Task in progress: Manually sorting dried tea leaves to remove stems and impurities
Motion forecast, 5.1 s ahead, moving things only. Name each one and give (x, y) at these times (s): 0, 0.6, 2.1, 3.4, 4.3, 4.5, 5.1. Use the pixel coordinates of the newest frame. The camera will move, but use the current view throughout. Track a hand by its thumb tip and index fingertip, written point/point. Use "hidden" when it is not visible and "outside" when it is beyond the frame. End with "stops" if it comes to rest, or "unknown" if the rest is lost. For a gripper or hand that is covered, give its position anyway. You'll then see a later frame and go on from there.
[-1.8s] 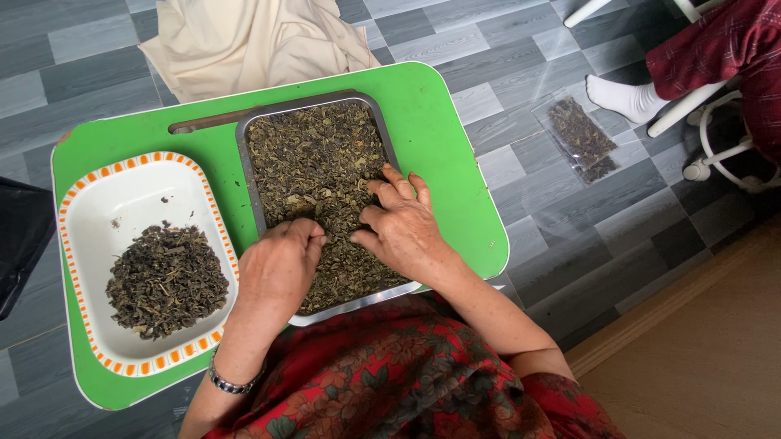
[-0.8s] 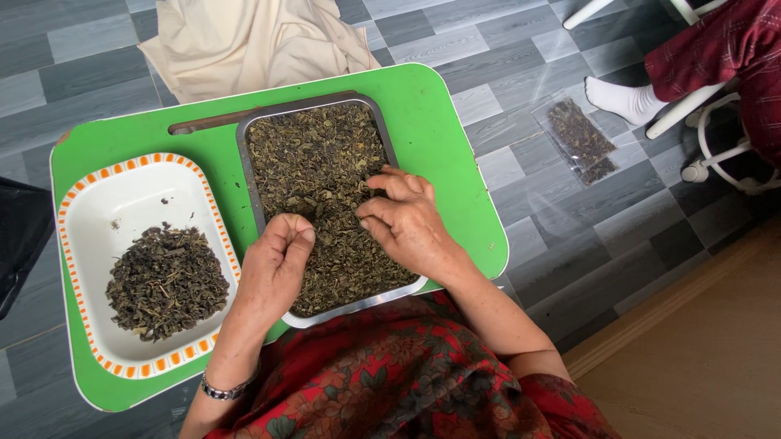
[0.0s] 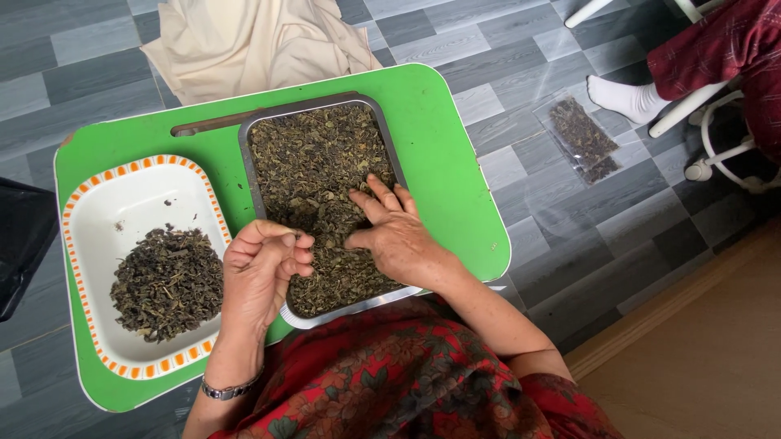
left hand: (291, 238)/(292, 235) (285, 245)/(285, 238) (289, 239)/(295, 223) (296, 259)/(307, 253) (300, 255)/(309, 251) (309, 258)/(315, 252) (322, 266)/(328, 257)
right hand: (373, 239)/(348, 249) (368, 234)/(350, 241) (343, 238)/(333, 229) (365, 232)/(356, 232) (342, 245)/(348, 250) (344, 234)/(353, 248) (363, 207)/(358, 220)

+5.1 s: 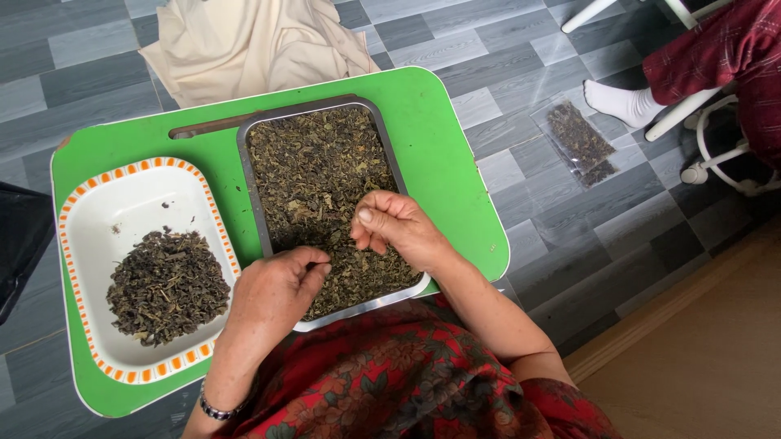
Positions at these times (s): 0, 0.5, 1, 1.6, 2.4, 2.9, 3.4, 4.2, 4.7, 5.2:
left hand: (321, 268)/(328, 259) (341, 264)/(344, 260) (308, 262)/(313, 256) (303, 258)/(306, 256) (304, 255)/(311, 251) (335, 260)/(334, 250) (333, 260)/(332, 252) (324, 248)/(334, 248) (292, 237)/(305, 235) (287, 253)/(291, 247)
right hand: (362, 209)/(357, 222) (365, 205)/(355, 217) (349, 232)/(344, 240) (337, 245)/(332, 255) (357, 200)/(344, 231) (356, 218)/(355, 237) (370, 268)/(371, 254) (379, 220)/(371, 222) (359, 232)/(341, 242) (328, 260)/(324, 266)

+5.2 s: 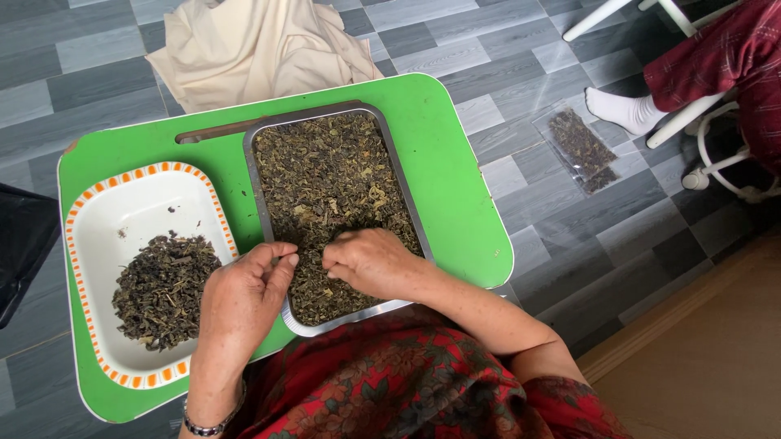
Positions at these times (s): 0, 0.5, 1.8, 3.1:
left hand: (291, 258)/(294, 253) (318, 284)/(313, 268) (316, 266)/(323, 264) (215, 253)/(228, 254)
right hand: (331, 265)/(327, 271) (348, 247)/(338, 248) (368, 226)/(354, 229) (298, 244)/(291, 241)

